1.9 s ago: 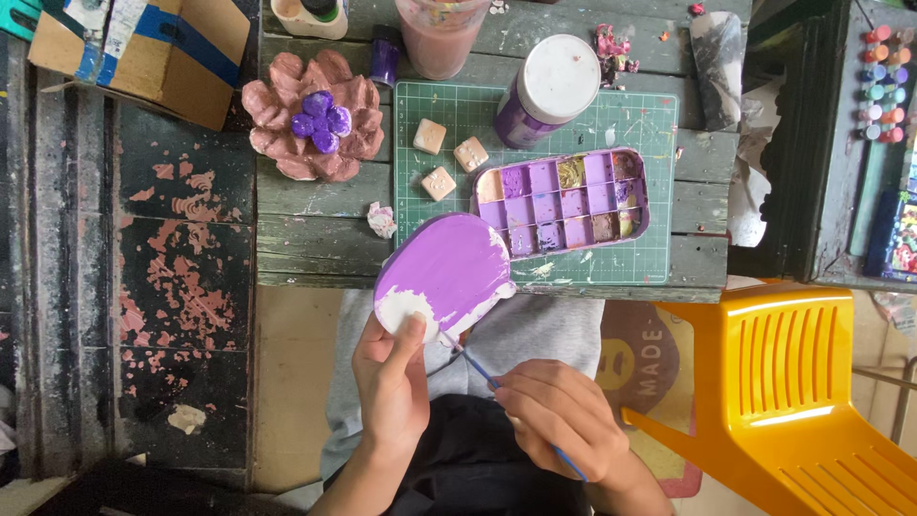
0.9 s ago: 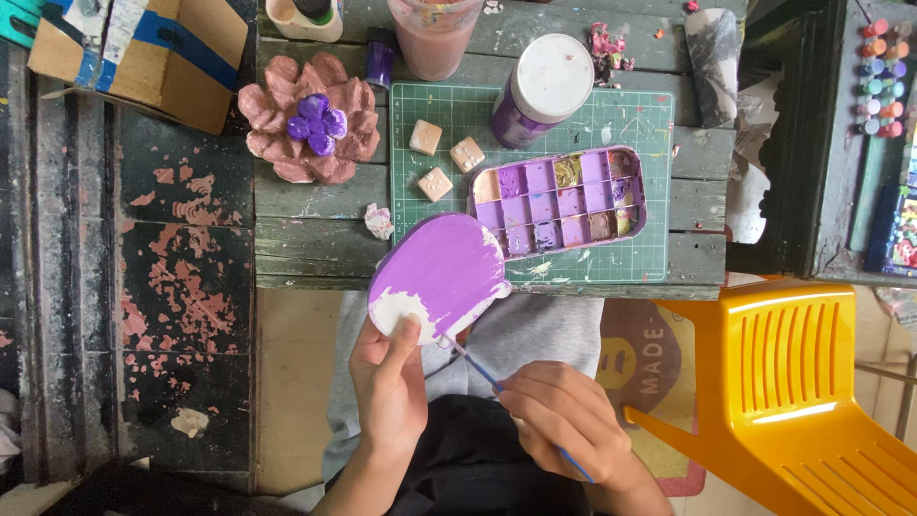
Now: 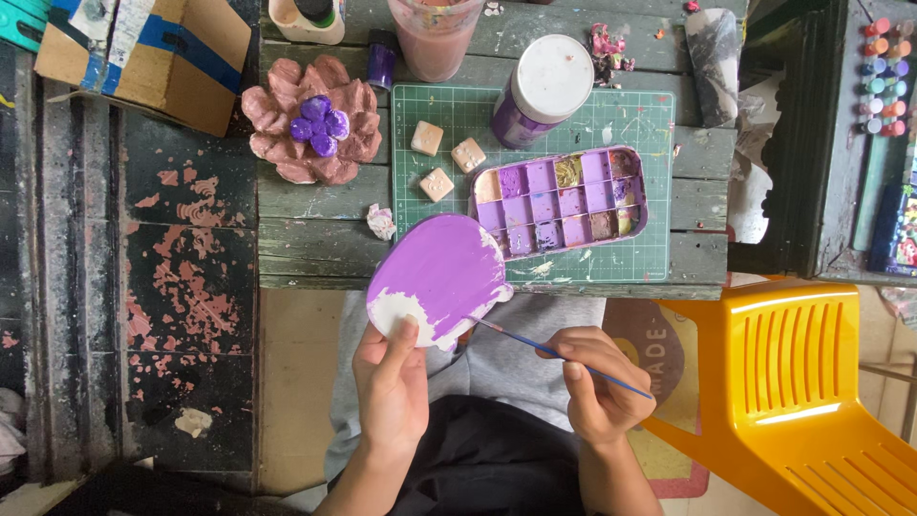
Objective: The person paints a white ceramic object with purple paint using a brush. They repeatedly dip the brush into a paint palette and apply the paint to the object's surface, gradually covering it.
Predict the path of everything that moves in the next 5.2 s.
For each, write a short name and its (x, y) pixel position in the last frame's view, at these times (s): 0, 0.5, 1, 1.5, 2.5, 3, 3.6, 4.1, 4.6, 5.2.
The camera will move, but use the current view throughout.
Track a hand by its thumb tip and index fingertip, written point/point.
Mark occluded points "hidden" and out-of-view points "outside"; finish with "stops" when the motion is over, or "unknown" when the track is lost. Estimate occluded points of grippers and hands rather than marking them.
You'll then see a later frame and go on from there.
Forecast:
purple and white oval ceramic piece: (436, 280) (435, 281) (434, 280) (431, 281) (405, 258) (418, 259) (416, 264) (418, 265) (424, 266) (429, 266)
thin blue paintbrush: (562, 358) (531, 393) (569, 379) (546, 398) (570, 210) (599, 196) (578, 166) (570, 161) (560, 163) (596, 328)
left hand: (407, 323)/(409, 292) (409, 325)/(406, 291) (409, 325)/(402, 292) (405, 326)/(401, 292) (381, 299)/(378, 274) (393, 301)/(391, 276) (391, 305)/(389, 280) (393, 306)/(391, 281) (397, 307)/(393, 281) (402, 304)/(402, 280)
right hand: (568, 356)/(566, 347) (542, 387)/(538, 382) (565, 370)/(562, 364) (541, 385)/(540, 389) (563, 202)/(555, 195) (591, 189)/(581, 188) (582, 158)/(571, 159) (566, 166)/(562, 158) (554, 173)/(557, 164) (591, 317)/(586, 310)

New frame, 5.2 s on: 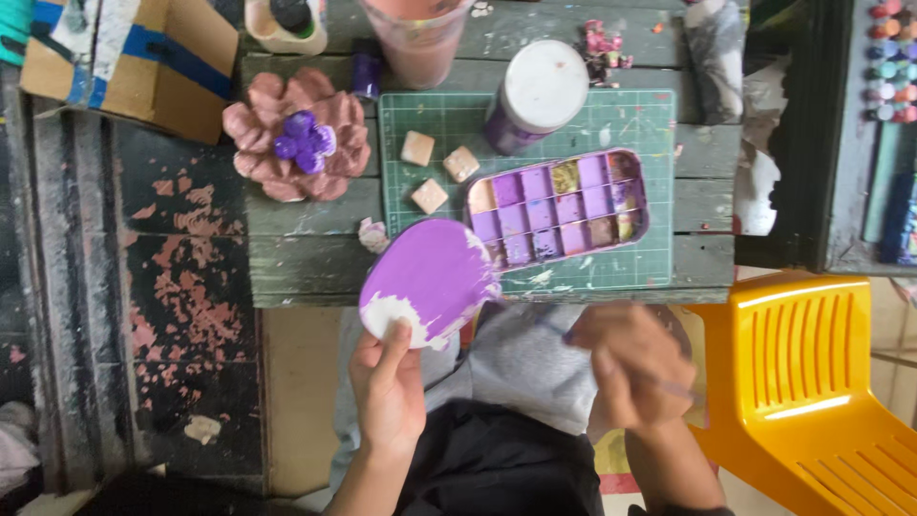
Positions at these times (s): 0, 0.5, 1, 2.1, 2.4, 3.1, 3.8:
thin blue paintbrush: (602, 351) (575, 376) (579, 356) (549, 410) (563, 402) (561, 401) (549, 407)
left hand: (400, 325)/(399, 298) (403, 338)/(406, 306) stops
right hand: (596, 340)/(590, 333) (579, 371)/(569, 363) (587, 353)/(583, 346) (547, 405)/(550, 395) (564, 394)/(565, 391) (561, 398)/(557, 388) (554, 396)/(550, 391)

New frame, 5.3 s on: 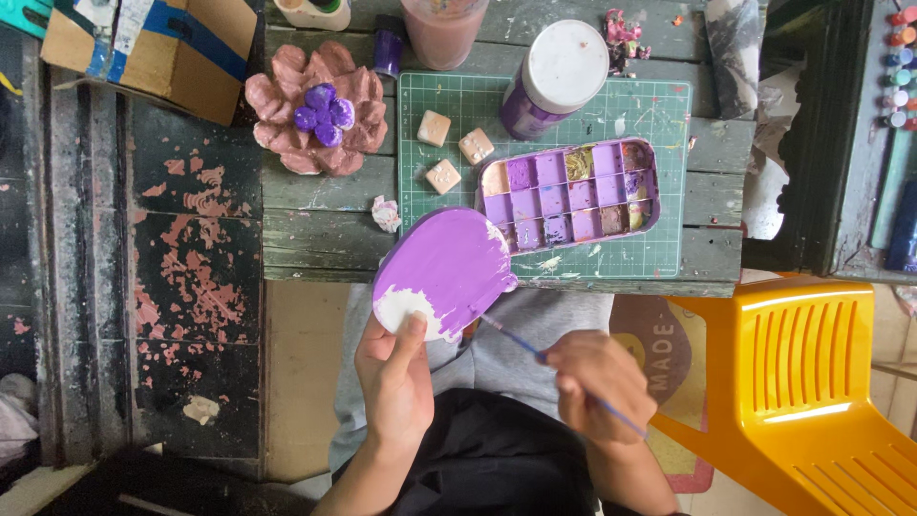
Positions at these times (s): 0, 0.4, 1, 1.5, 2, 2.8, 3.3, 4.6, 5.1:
thin blue paintbrush: (557, 370) (599, 353) (577, 370) (556, 384) (568, 378) (563, 383) (573, 377) (572, 379) (563, 388)
right hand: (564, 366)/(563, 356) (604, 348)/(589, 341) (574, 370)/(570, 369) (557, 379)/(554, 368) (575, 374)/(569, 361) (563, 375)/(556, 365) (577, 375)/(570, 361) (576, 372)/(570, 364) (563, 381)/(559, 374)

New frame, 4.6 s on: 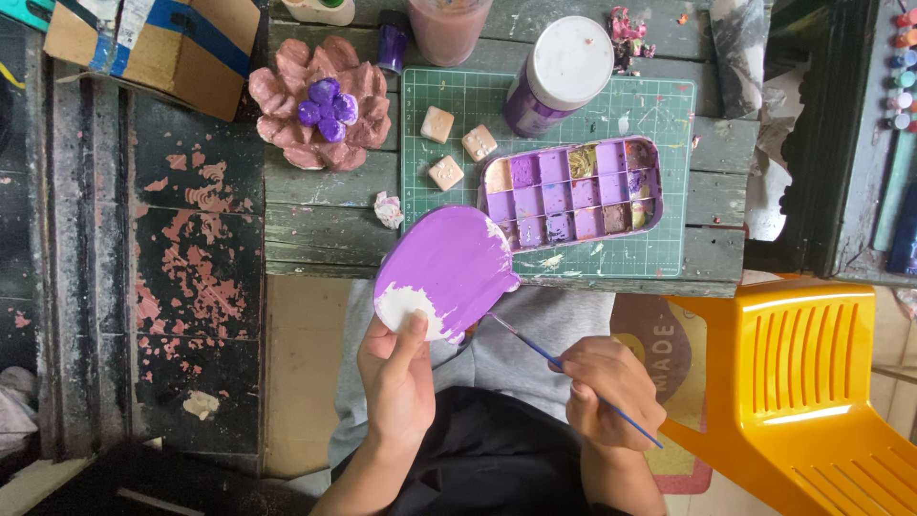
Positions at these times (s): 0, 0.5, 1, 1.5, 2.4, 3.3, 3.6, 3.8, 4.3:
thin blue paintbrush: (573, 378) (564, 387) (566, 386) (567, 383) (578, 363) (609, 363) (607, 366) (597, 366) (595, 377)
right hand: (577, 371)/(571, 364) (564, 380)/(560, 373) (571, 383)/(563, 371) (571, 381)/(561, 370) (581, 353)/(572, 346) (619, 358)/(605, 345) (609, 368)/(600, 352) (597, 362)/(587, 351) (597, 364)/(585, 360)

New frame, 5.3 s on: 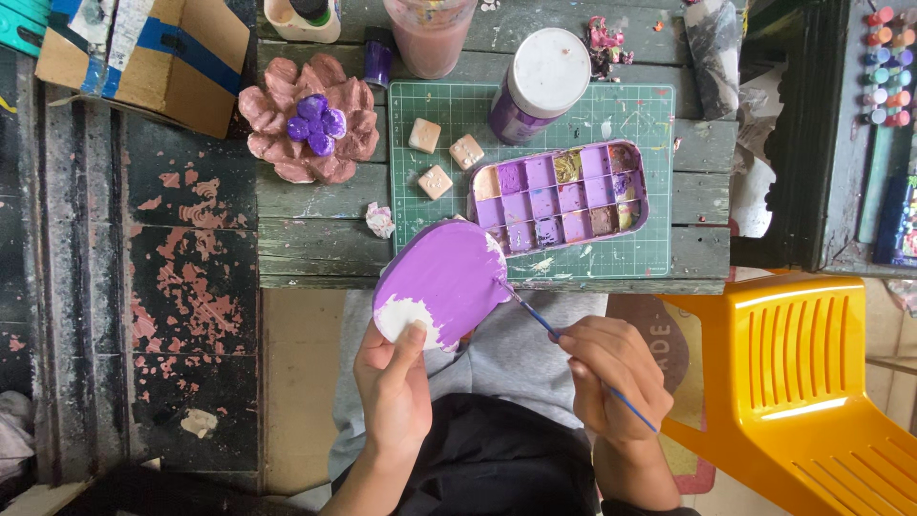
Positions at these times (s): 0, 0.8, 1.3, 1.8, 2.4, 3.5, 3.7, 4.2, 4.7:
thin blue paintbrush: (577, 354) (604, 343) (597, 364) stops
right hand: (574, 344)/(573, 337) (615, 347)/(608, 338) (603, 357)/(598, 352) (596, 354)/(592, 346) stops

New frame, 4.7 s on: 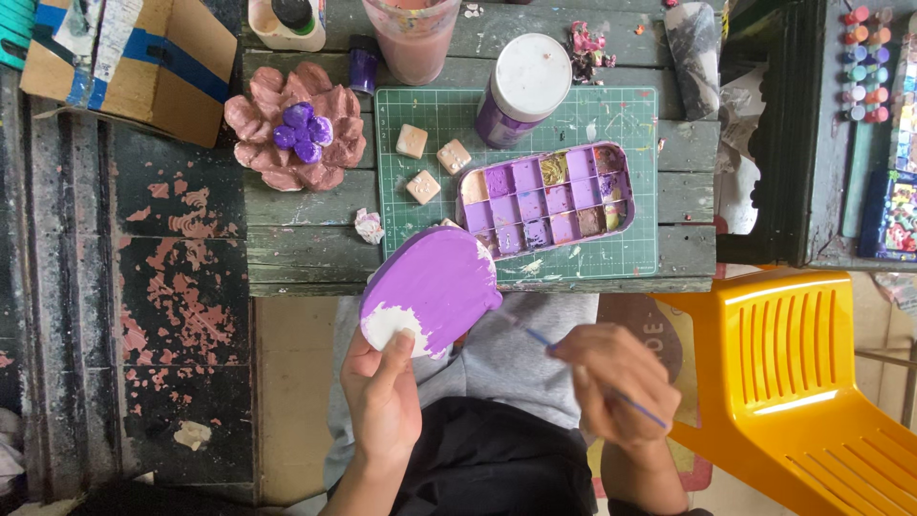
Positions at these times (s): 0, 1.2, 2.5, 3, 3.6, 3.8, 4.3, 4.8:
purple and white oval ceramic piece: (428, 291) (428, 294) (419, 297) (418, 299) (429, 309) stops
thin blue paintbrush: (580, 365) (599, 346) (587, 345) (576, 338) (581, 293) (584, 292) (587, 287) (595, 365)
right hand: (579, 354)/(577, 351) (594, 328)/(587, 324) (581, 330)/(573, 327) (579, 336)/(568, 326) (606, 293)/(583, 286) (610, 292)/(587, 285) (615, 285)/(593, 284) (598, 358)/(587, 349)

